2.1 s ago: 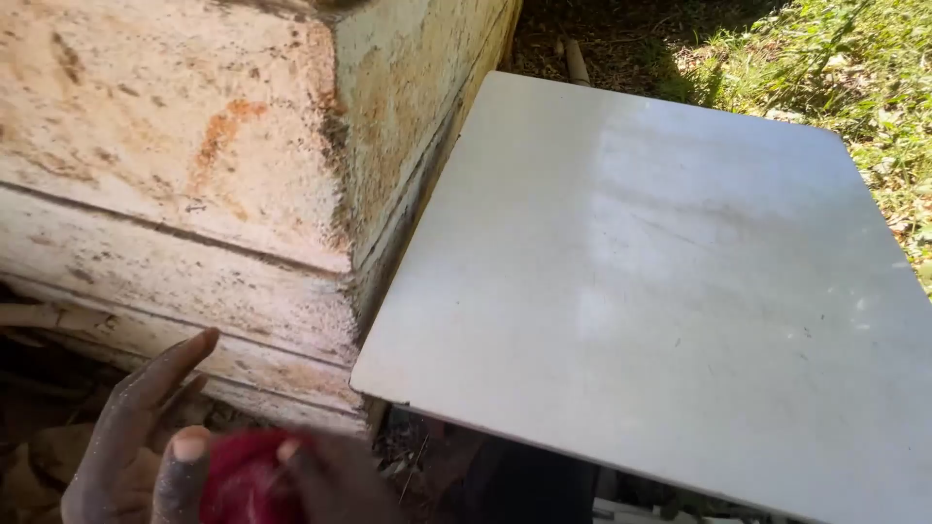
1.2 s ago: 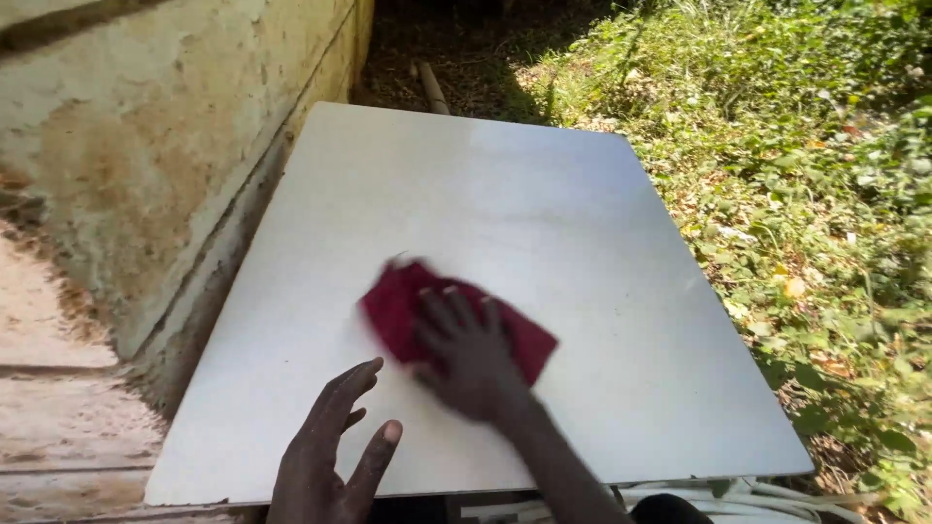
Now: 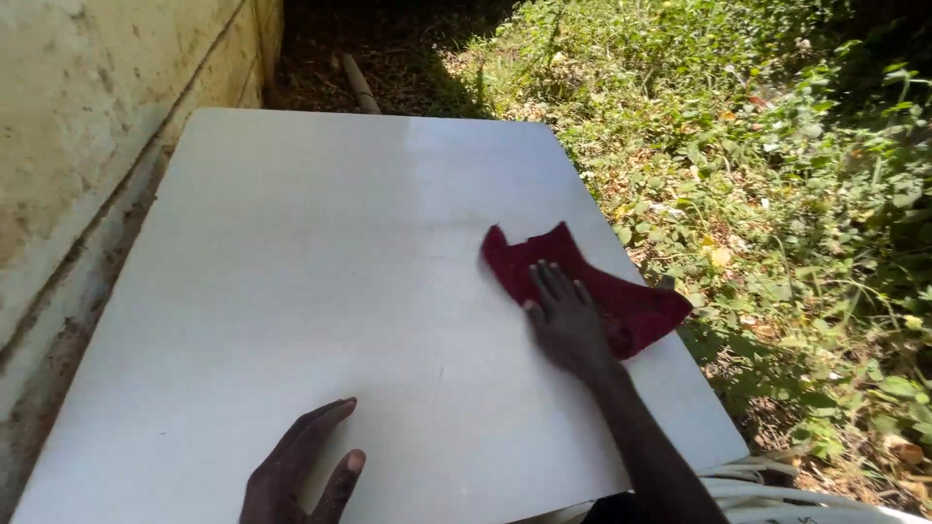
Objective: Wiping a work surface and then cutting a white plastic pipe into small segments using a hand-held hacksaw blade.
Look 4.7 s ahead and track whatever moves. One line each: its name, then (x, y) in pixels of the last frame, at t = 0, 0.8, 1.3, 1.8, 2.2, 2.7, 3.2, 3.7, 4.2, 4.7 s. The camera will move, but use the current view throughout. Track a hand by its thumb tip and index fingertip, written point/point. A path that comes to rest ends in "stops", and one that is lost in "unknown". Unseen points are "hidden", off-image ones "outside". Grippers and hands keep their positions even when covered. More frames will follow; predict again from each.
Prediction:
dark red cloth: (585, 291) (243, 389) (241, 251) (178, 332) (324, 450) (316, 507) (595, 285) (590, 266) (820, 217) (800, 292)
left hand: (356, 453)/(353, 407) (246, 467)/(199, 403) outside/(54, 464) outside (168, 303)/(247, 227) (377, 180)/(405, 190) (540, 263)/(525, 270) (585, 212)/(576, 222) (620, 233)/(570, 210) (571, 243)/(549, 227)
right hand: (530, 304)/(533, 267) (224, 499)/(176, 442) (167, 275)/(199, 236) (199, 313)/(197, 310) (261, 462)/(324, 354) (437, 386)/(448, 345) (626, 240)/(620, 243) (637, 243)/(623, 248) (807, 262)/(798, 260) (827, 307)/(825, 296)

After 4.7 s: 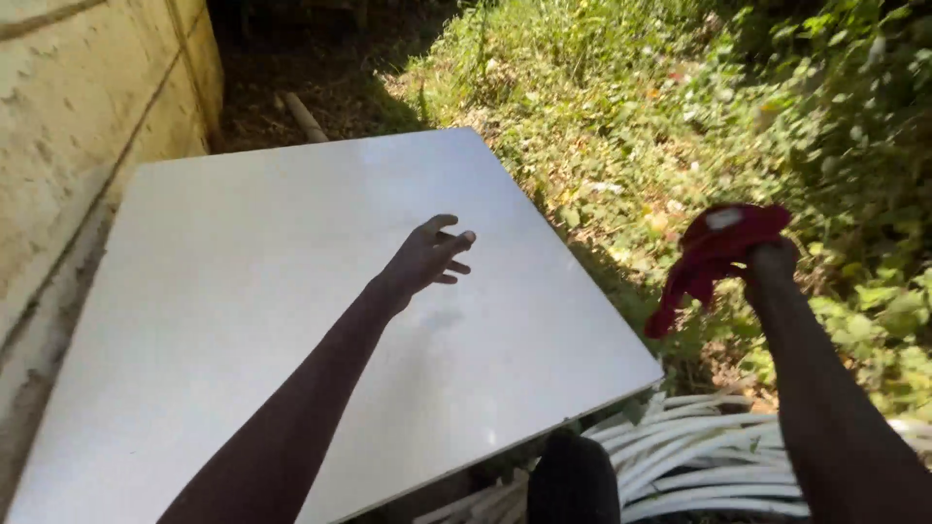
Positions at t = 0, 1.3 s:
dark red cloth: (717, 247) (384, 384)
left hand: (487, 240)/(475, 231) outside/(570, 426)
right hand: (746, 256)/(741, 247) (608, 432)/(560, 366)

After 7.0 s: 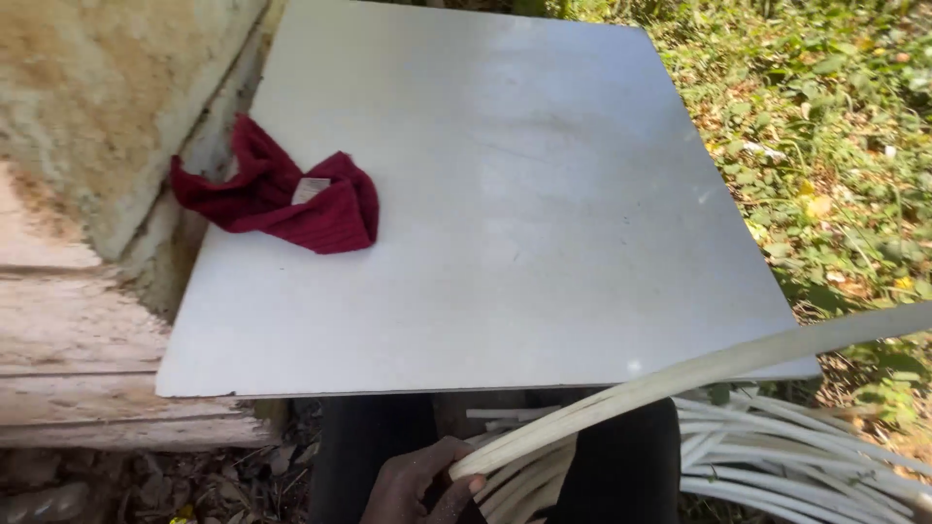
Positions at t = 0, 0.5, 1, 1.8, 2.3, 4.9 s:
long curved white pipe: (699, 371) (536, 195) (581, 112) (636, 109) (634, 107) hidden
left hand: (483, 466)/(486, 466) (348, 408)/(348, 435) (396, 271)/(390, 260) (456, 263)/(454, 220) (439, 265)/(440, 208) unknown

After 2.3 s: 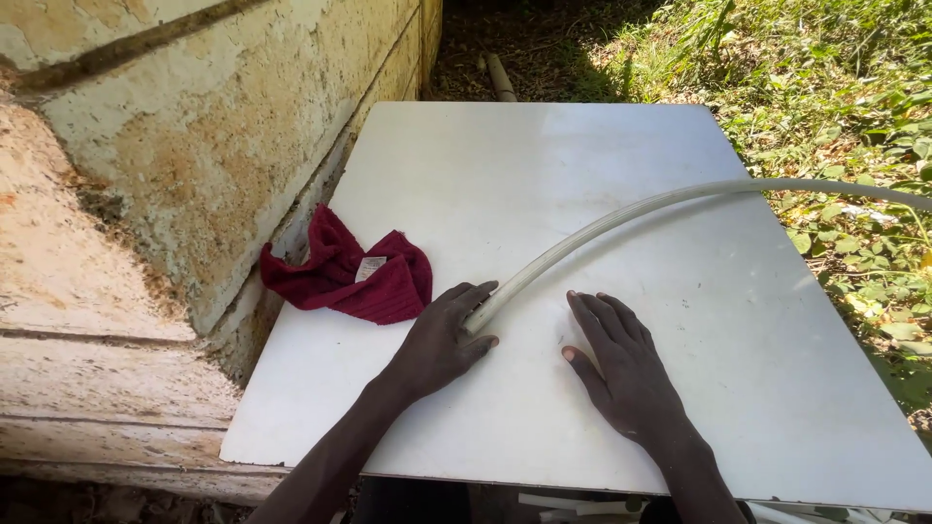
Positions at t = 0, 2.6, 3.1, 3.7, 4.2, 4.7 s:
long curved white pipe: (692, 192) hidden hidden hidden (650, 213) (580, 212)
short white pipe segment: hidden hidden outside outside (686, 449) (454, 293)
right hand: (570, 351)/(572, 297) outside outside outside (693, 470)/(677, 413) (462, 294)/(448, 277)

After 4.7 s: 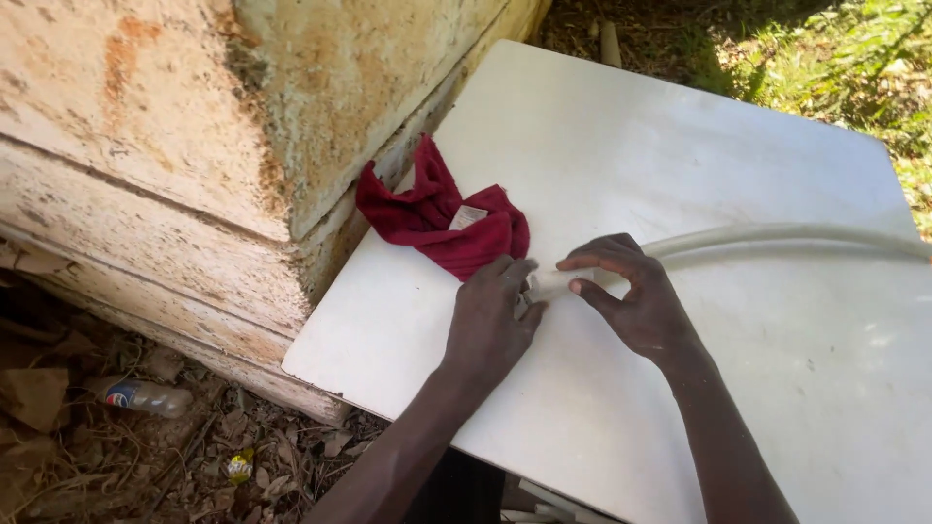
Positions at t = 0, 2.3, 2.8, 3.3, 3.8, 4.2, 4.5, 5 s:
long curved white pipe: (743, 233) (912, 250) (821, 225) (740, 216) (729, 214) (713, 219) (703, 214) (685, 218)
short white pipe segment: (561, 279) (545, 296) (553, 272) (526, 259) stops
hacksaw blade: hidden hidden (811, 415) (592, 305) (569, 281) (553, 258) (547, 235) (553, 251)
left hand: (539, 304)/(535, 269) (542, 290)/(527, 286) (543, 285)/(534, 271) (520, 274)/(515, 266) (519, 272)/(512, 273) (520, 276)/(513, 274) (525, 278)/(519, 263) (522, 276)/(517, 260)
right hand: (570, 284)/(560, 260) outside (798, 505)/(773, 476) (625, 365)/(620, 344) (607, 351)/(604, 354) (592, 319)/(587, 321) (586, 295)/(583, 301) (592, 312)/(591, 324)

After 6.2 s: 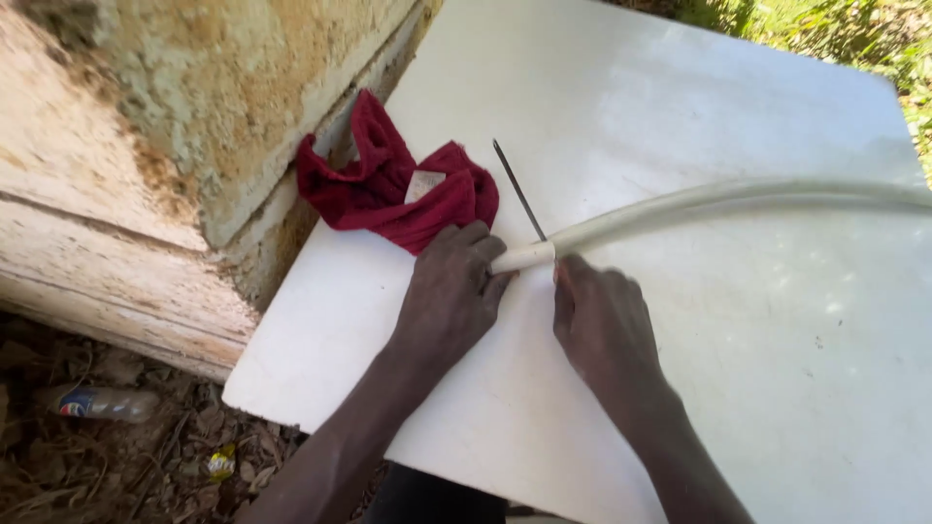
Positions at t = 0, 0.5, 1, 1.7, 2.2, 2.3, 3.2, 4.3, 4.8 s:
long curved white pipe: (735, 191) (843, 177) (843, 177) (843, 177) (843, 177) (843, 177) (929, 192) (850, 203) outside
short white pipe segment: (521, 258) (462, 283) (784, 459) outside hidden hidden hidden hidden hidden
hacksaw blade: (530, 213) (544, 243) (572, 252) (554, 237) (544, 229) (539, 232) (532, 241) hidden hidden
left hand: (507, 272)/(493, 277) (463, 295)/(463, 256) (771, 463)/(767, 444) outside (538, 260)/(549, 239) (482, 266)/(481, 224) (527, 243)/(523, 259) (533, 305)/(525, 332) (545, 369)/(554, 379)
right hand: (566, 280)/(575, 302) (587, 321)/(587, 333) (605, 323)/(622, 359) (676, 405)/(681, 406) (556, 329)/(551, 318) (557, 338)/(553, 326) (567, 319)/(567, 330) outside/(864, 228) unknown

